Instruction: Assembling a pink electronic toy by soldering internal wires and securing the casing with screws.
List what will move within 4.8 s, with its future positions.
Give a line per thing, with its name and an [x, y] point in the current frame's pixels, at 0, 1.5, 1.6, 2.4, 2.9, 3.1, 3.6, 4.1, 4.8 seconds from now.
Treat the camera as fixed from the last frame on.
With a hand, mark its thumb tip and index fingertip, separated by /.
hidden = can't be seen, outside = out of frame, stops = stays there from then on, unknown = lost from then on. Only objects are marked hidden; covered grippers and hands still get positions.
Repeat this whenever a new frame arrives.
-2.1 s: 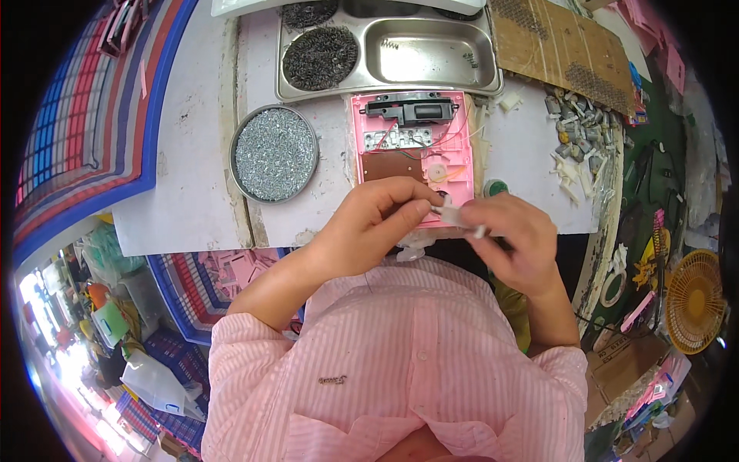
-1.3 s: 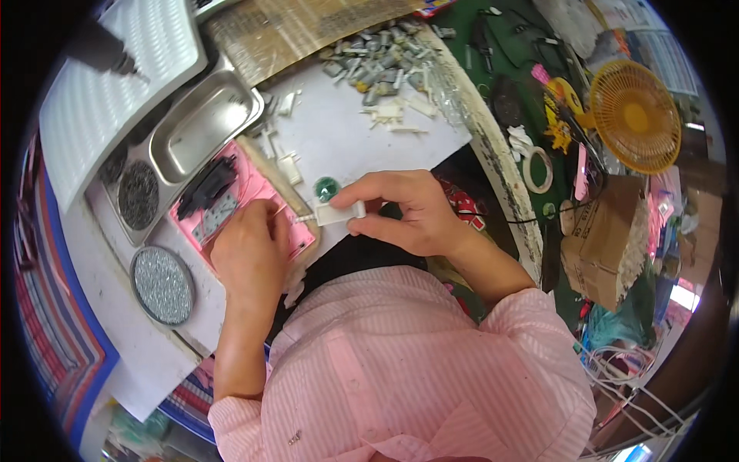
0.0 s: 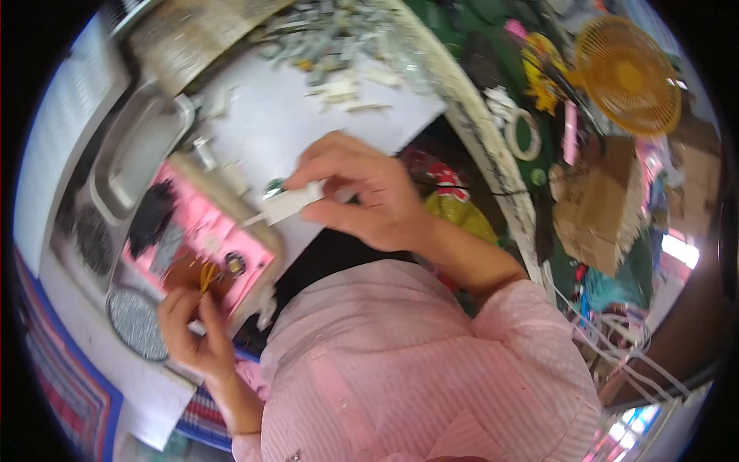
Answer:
white plastic plunger piece: [290, 203] [219, 233] stops
small silver motor: hidden hidden hidden [346, 104] [381, 129] [371, 123] [293, 182] [277, 251] [266, 276]
left hand: [205, 289]/[200, 290] [227, 286]/[205, 275] [225, 284]/[204, 272] [283, 4]/[271, 5] outside outside [182, 274]/[175, 257] [274, 288]/[238, 273] [266, 289]/[234, 292]
right hand: [313, 216]/[298, 185] [285, 61]/[289, 43] [286, 55]/[292, 38] [368, 107]/[368, 104] [414, 141]/[403, 131] [380, 151]/[364, 95] [310, 186]/[276, 170] [296, 271]/[258, 227] [279, 285]/[238, 248]

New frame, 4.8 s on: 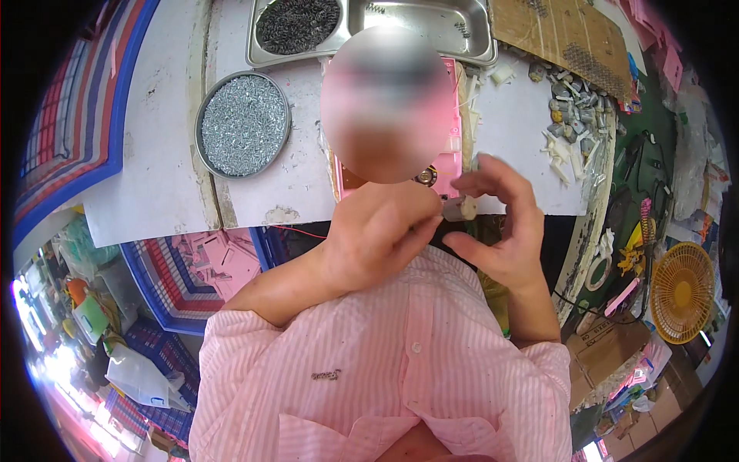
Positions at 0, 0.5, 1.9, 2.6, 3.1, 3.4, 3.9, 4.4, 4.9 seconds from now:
small silver motor: [458, 209] [449, 222] [481, 155] [447, 111] [446, 110] [445, 110] [443, 109] stops
left hand: [429, 215]/[434, 196] [421, 218]/[423, 208] [376, 152]/[378, 137] [388, 130]/[387, 119] [397, 105]/[398, 92] [400, 126]/[410, 103] [363, 112]/[353, 91] [400, 141]/[404, 119] [421, 180]/[436, 168]
right hand: [446, 222]/[467, 173] [443, 232]/[446, 209] [475, 164]/[490, 148] [452, 125]/[454, 103] [416, 117]/[416, 107] [430, 125]/[434, 118] [447, 126]/[452, 119] [464, 121]/[471, 111] [458, 119]/[466, 110]

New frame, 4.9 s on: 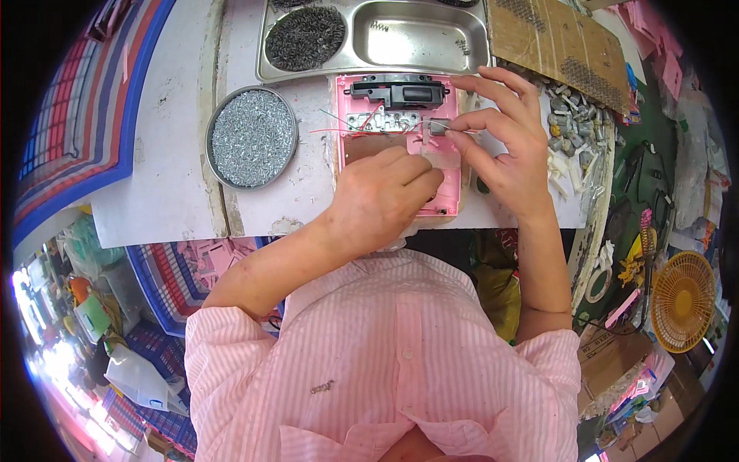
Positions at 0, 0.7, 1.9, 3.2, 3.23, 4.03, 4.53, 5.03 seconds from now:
black soldering iron: [647, 259] [647, 259] [597, 265] [525, 203] [525, 202] [527, 194] [520, 189] [519, 187]
left hand: [422, 195]/[437, 183] [433, 125]/[439, 119] [439, 145]/[436, 135] [433, 145]/[433, 134] [433, 145]/[433, 134] [438, 140]/[435, 134] stops
right hand: [458, 136]/[465, 127] [456, 135]/[461, 123] [593, 262]/[599, 257] [504, 214]/[524, 199] [506, 214]/[525, 199] [508, 204]/[528, 189] [501, 200]/[521, 185] [503, 197]/[521, 184]

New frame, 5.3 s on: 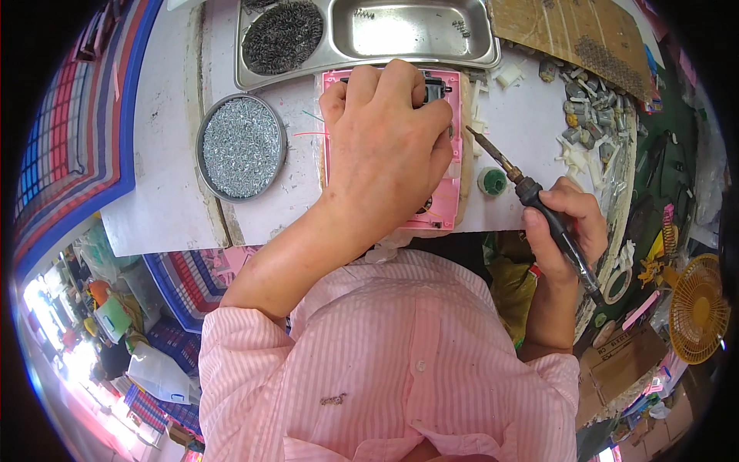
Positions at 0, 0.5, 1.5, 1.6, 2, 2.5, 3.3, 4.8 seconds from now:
black soldering iron: [539, 204] [523, 203] [566, 194] [547, 168] [447, 91] [437, 86] [506, 182] [498, 180]
left hand: [439, 134]/[437, 127] [439, 133]/[437, 124] [361, 135]/[360, 125] [388, 120]/[388, 114] [398, 124]/[398, 119] [387, 120]/[397, 125] [384, 118]/[375, 114] [385, 115]/[375, 114]
right hand: [524, 208]/[545, 194] [503, 204]/[526, 191] [553, 196]/[580, 181] [530, 178]/[554, 150] [420, 115]/[423, 56] [406, 113]/[411, 52] [486, 184]/[504, 158] [480, 185]/[495, 157]

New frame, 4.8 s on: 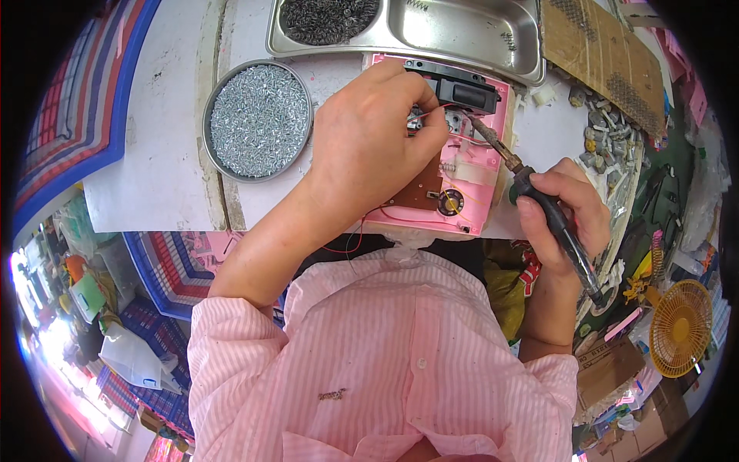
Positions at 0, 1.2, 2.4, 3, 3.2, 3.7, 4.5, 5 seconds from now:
black soldering iron: [536, 195] [549, 199] [589, 240] [522, 169] [512, 162] [526, 180] [540, 271] [558, 280]
left hand: [430, 111]/[420, 108] [435, 111]/[425, 110] [456, 218]/[469, 197] [448, 178]/[446, 171] [452, 178]/[445, 172] [460, 177]/[460, 172] [442, 194]/[458, 184] [437, 198]/[456, 188]
right hand: [516, 197]/[538, 174] [526, 199]/[549, 178] [565, 231]/[590, 214] [478, 188]/[512, 141] [472, 179]/[502, 135] [486, 185]/[520, 150] [516, 263]/[526, 241] [536, 274]/[550, 250]

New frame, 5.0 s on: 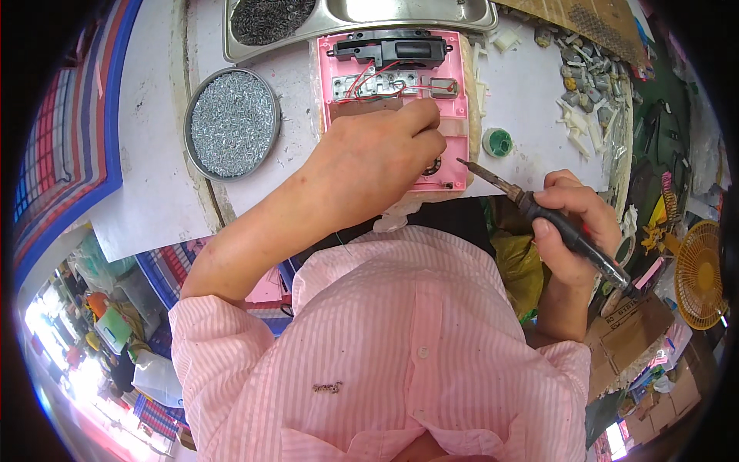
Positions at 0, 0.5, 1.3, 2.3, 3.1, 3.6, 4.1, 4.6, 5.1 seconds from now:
black soldering iron: [547, 217] [533, 218] [596, 237] [669, 230] stops
left hand: [415, 162]/[430, 148] [416, 167]/[431, 156] [412, 174]/[423, 161] [420, 151]/[431, 135] [419, 106]/[441, 93] [409, 109]/[432, 83] [413, 111]/[431, 84] [410, 111]/[431, 89] [385, 119]/[405, 104]
right hand: [532, 223]/[541, 194] [515, 221]/[521, 193] [591, 244]/[599, 215] [550, 199]/[556, 182] [462, 94]/[471, 88] [458, 93]/[476, 88] [453, 92]/[475, 93] [469, 96]/[477, 95] [475, 103]/[476, 98]

